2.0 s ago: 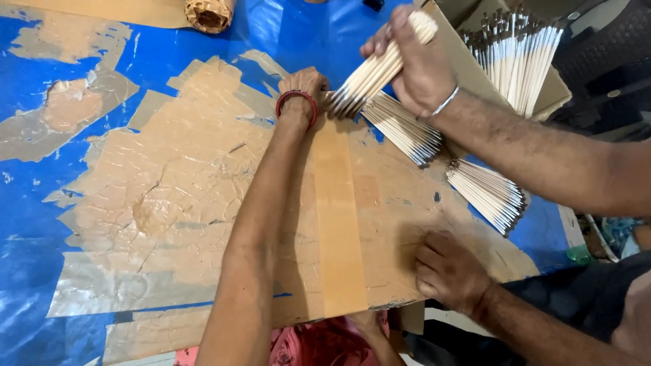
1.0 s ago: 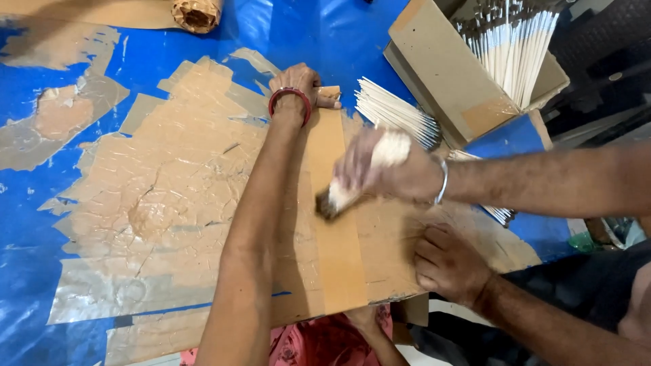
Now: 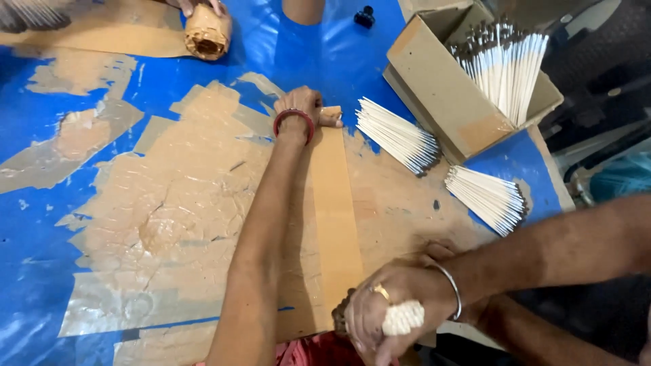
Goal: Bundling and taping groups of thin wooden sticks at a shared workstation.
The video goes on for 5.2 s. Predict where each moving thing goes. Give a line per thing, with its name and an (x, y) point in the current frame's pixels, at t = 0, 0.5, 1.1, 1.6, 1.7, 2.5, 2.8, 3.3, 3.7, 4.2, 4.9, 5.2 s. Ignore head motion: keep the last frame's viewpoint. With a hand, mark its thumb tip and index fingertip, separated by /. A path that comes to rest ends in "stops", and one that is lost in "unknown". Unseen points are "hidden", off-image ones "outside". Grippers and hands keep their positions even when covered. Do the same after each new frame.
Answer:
left hand: (332, 118)/(317, 104) (327, 116)/(316, 104) (315, 104)/(317, 100) (331, 126)/(311, 111) (329, 123)/(310, 108) (320, 115)/(310, 108) (317, 106)/(312, 101) (314, 108)/(310, 104) (309, 106)/(310, 102) (330, 125)/(305, 110) (329, 127)/(307, 109) (334, 125)/(311, 107)
right hand: (391, 282)/(386, 267) (423, 292)/(425, 283) (422, 297)/(423, 283) (421, 298)/(421, 290) (421, 291)/(425, 282) (422, 299)/(425, 289) (422, 297)/(423, 287) (415, 290)/(416, 286) (424, 303)/(425, 288) (414, 238)/(408, 238) (417, 293)/(420, 284) (419, 296)/(419, 286)

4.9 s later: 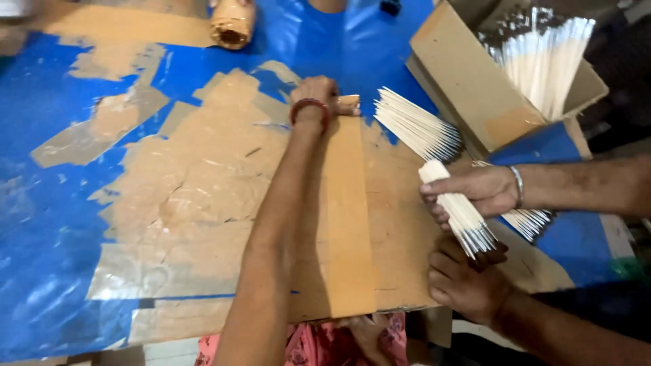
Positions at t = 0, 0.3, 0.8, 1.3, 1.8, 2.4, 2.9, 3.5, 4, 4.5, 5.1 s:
rolled-up wad of used brown tape: (346, 104) (353, 101) (353, 105) (352, 98) (371, 154) (357, 239) (356, 249) (367, 275) (361, 282) (352, 281) (357, 308)
roll of brown packing tape: hidden hidden (341, 324) (341, 324) (341, 324) (341, 324) (341, 324) (341, 324) (315, 321) (334, 353) (334, 358)
left hand: (357, 116)/(337, 98) (362, 115)/(340, 96) (343, 92)/(341, 92) (356, 107)/(343, 91) (390, 174)/(374, 146) (348, 244)/(333, 227) (338, 235)/(348, 224) (348, 291)/(350, 283) (351, 291)/(352, 259) (338, 288)/(343, 270) (336, 319)/(346, 305)
right hand: (438, 290)/(442, 281) (441, 294)/(442, 284) (353, 249)/(362, 241) (363, 169)/(381, 174) (373, 153)/(381, 154) (379, 169)/(380, 160) (376, 295)/(356, 275) (398, 345)/(374, 310) (333, 340)/(339, 309) (336, 363)/(330, 341) (339, 363)/(332, 343)

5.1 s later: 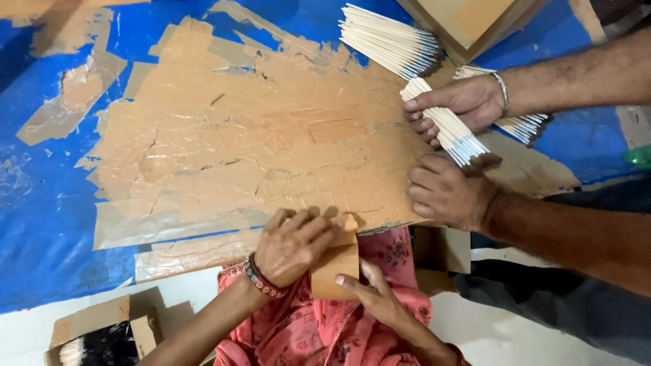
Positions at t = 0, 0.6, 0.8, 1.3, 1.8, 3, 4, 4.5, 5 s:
rolled-up wad of used brown tape: (343, 224) (354, 255) (360, 258) outside outside (304, 27) stops
roll of brown packing tape: (335, 276) (354, 283) (361, 287) (361, 319) (328, 263) hidden hidden hidden hidden
left hand: (325, 236)/(332, 222) (375, 274)/(349, 238) (377, 278)/(348, 247) outside (303, 10)/outside (294, 26)/(296, 22) (317, 35)/(293, 7) (314, 34)/outside (316, 39)/outside
right hand: (339, 279)/(333, 265) (350, 292)/(346, 275) (350, 294)/(350, 275) (418, 224)/(411, 220) (425, 188)/(425, 182) (411, 197)/(409, 183) (419, 192)/(415, 187) (413, 187)/(411, 183) (424, 192)/(421, 187)

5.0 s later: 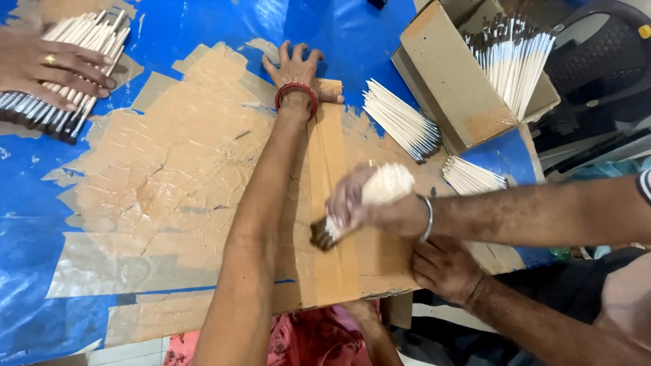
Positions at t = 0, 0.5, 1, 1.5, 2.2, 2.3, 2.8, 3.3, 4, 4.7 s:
rolled-up wad of used brown tape: (328, 89) (326, 92) (326, 89) (324, 92) (323, 88) (324, 90) (327, 87) (355, 198) (343, 240) (349, 254)
left hand: (335, 102)/(320, 57) (339, 109)/(318, 60) (339, 108)/(317, 63) (337, 111)/(316, 68) (333, 104)/(315, 76) (329, 101)/(316, 76) (331, 96)/(319, 73) (353, 207)/(349, 186) (321, 227)/(324, 203) (335, 276)/(331, 256)
right hand: (418, 264)/(418, 260) (408, 268)/(411, 265) (415, 258)/(418, 261) (323, 295)/(336, 275) (376, 278)/(373, 265) (377, 223)/(376, 214) (341, 159)/(362, 163) (347, 153)/(361, 152) (371, 276)/(354, 262) (378, 309)/(363, 285)

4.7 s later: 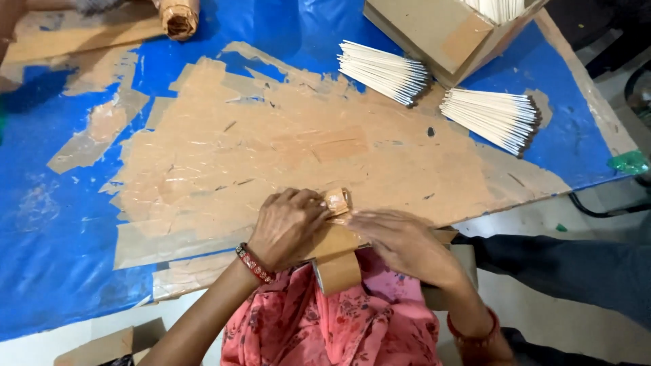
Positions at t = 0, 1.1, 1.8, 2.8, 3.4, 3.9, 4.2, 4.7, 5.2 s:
rolled-up wad of used brown tape: (336, 202) (342, 228) (342, 247) outside (294, 46) (306, 68) stops
roll of brown packing tape: (337, 272) (345, 294) (356, 290) (361, 295) (341, 277) hidden hidden hidden hidden
left hand: (326, 223)/(322, 208) (319, 245)/(328, 225) (352, 253)/(334, 220) outside (310, 61)/(283, 52) (311, 76)/(296, 64) (306, 72)/(298, 64) (298, 65)/(298, 60) (294, 60)/(297, 56)
right hand: (373, 248)/(353, 227) (346, 311)/(342, 284) (551, 168)/(516, 166) outside (483, 229)/(482, 216) (417, 216)/(411, 207) stops

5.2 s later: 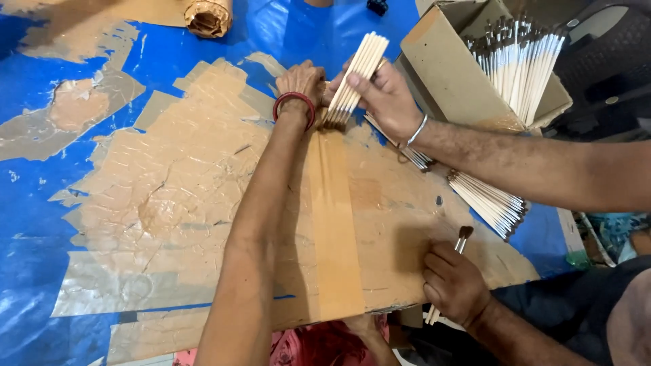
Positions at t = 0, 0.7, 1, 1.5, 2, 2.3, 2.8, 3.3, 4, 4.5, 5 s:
left hand: (317, 83)/(321, 80) (346, 110)/(323, 81) (347, 110)/(324, 80) (349, 108)/(325, 81) (347, 107)/(322, 82) (347, 107)/(322, 82) (344, 107)/(320, 81) (326, 93)/(321, 80) (347, 108)/(321, 67) (350, 109)/(323, 59) (347, 111)/(319, 61)
right hand: (439, 292)/(435, 284) (453, 279)/(446, 273) (456, 287)/(445, 269) (480, 262)/(473, 237) (431, 286)/(425, 270) (421, 275)/(424, 271) (422, 271)/(435, 264) (430, 271)/(446, 263) (432, 274)/(447, 263) (410, 288)/(414, 277) (402, 289)/(402, 276)

